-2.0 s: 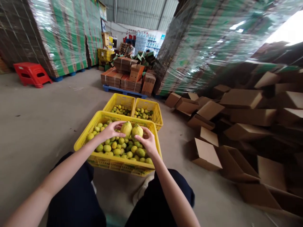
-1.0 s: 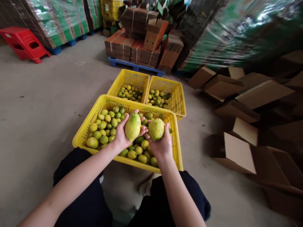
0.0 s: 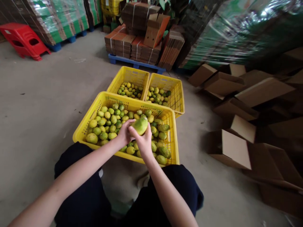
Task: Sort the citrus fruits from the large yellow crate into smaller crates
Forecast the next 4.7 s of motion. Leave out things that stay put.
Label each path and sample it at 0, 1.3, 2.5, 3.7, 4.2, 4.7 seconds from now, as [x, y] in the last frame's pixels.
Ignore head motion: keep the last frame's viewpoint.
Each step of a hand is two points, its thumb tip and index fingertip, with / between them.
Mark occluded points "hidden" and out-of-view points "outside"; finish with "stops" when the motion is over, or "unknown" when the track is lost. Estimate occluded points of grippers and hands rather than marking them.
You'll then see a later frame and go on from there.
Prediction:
large yellow-green lemon: [140, 125] [146, 125] [150, 126] [154, 116] [150, 117] [144, 121]
medium yellow-green lemon: hidden [134, 122] [132, 120] [137, 115] [136, 113] [132, 115]
right hand: [132, 126]/[140, 120] [150, 116]/[143, 122] [153, 116]/[149, 116] [150, 119]/[159, 108] [144, 123]/[154, 111] [140, 119]/[143, 116]

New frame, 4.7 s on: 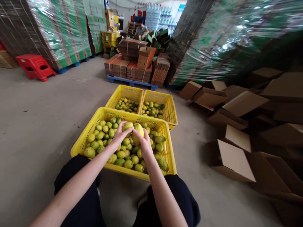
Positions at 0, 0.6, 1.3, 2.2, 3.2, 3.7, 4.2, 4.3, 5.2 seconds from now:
large yellow-green lemon: [138, 132] [146, 137] [147, 143] [150, 136] [152, 135] [172, 137] [171, 146] [171, 147] hidden
medium yellow-green lemon: [128, 127] [125, 126] [128, 136] [130, 130] [130, 131] [129, 122] [129, 114] [128, 113] hidden
left hand: [133, 126]/[129, 124] [122, 117]/[127, 118] [129, 119]/[128, 130] [129, 123]/[134, 122] [128, 124]/[133, 117] [146, 158]/[146, 156] unknown
right hand: [135, 130]/[138, 127] [151, 127]/[144, 127] [152, 133]/[142, 132] [153, 126]/[147, 126] [160, 128]/[155, 122] [179, 132]/[176, 127] [177, 138]/[173, 134] [176, 138]/[173, 134] unknown

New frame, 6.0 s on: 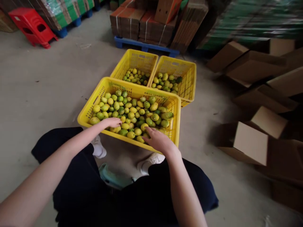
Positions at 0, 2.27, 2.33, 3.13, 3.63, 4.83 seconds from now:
small yellow lemon: hidden [112, 100] [112, 99] [138, 95] [138, 96] [132, 99]
large pale yellow lemon: hidden hidden [130, 116] [159, 103] [154, 105] [149, 107]
left hand: [120, 127]/[120, 128] [117, 104]/[115, 96] [118, 103]/[115, 96] [141, 107]/[135, 88] [135, 85]/[140, 93] [133, 84]/[140, 87]

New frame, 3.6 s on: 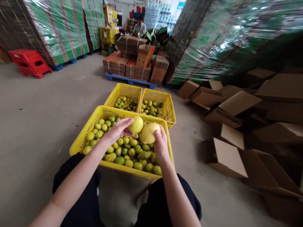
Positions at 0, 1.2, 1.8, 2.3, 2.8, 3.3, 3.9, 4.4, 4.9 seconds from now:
small yellow lemon: [136, 125] [131, 127] [126, 126] [127, 126] [139, 126] [147, 132] [154, 131] [150, 128] [142, 135]
large pale yellow lemon: [150, 132] [146, 134] [147, 134] [147, 130] [135, 134] [137, 135] [131, 121] [136, 127] [130, 132]
left hand: [135, 118]/[137, 122] [131, 115]/[136, 117] [126, 116]/[131, 119] [125, 121]/[130, 120] [137, 123]/[139, 122] [140, 135]/[141, 127] [137, 128]/[130, 110] [138, 133]/[139, 119] [132, 121]/[134, 134]
right hand: [154, 128]/[152, 126] [154, 125]/[145, 125] [154, 124]/[144, 127] [150, 125]/[145, 127] [140, 126]/[134, 125] [151, 128]/[140, 126] [143, 131]/[153, 124] [143, 133]/[155, 124] [144, 126]/[141, 135]

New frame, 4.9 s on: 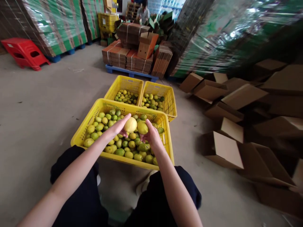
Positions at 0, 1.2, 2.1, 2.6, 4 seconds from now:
small yellow lemon: [143, 127] [148, 126] [150, 127] [148, 131] [128, 105]
large pale yellow lemon: [130, 124] [127, 121] [125, 120] [125, 124] [110, 111]
left hand: [133, 113]/[134, 126] [126, 111]/[132, 111] [123, 107]/[128, 112] [126, 110]/[133, 117] [107, 106]/[115, 107]
right hand: [145, 119]/[141, 128] [152, 119]/[147, 120] [156, 116]/[149, 120] [154, 117]/[145, 124] [133, 102]/[128, 105]

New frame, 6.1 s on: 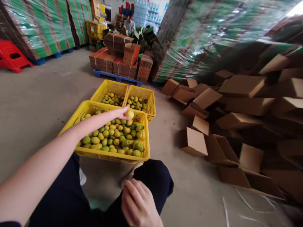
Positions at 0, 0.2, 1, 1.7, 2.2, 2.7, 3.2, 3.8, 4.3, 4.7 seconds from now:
large round greenish lemon: hidden hidden hidden [126, 125] [124, 134] [135, 133] [132, 131] [126, 124] stops
small yellow-green lemon: hidden hidden hidden hidden hidden hidden [101, 130] [116, 121] [114, 121] [113, 121]
right hand: [126, 197]/[118, 194] [123, 184]/[119, 185] [110, 152]/[109, 150] [116, 146]/[117, 146] [126, 124]/[122, 126] [137, 124]/[137, 127] [134, 123]/[133, 125] [120, 128]/[127, 119] [118, 127]/[127, 116] [118, 128]/[126, 116]

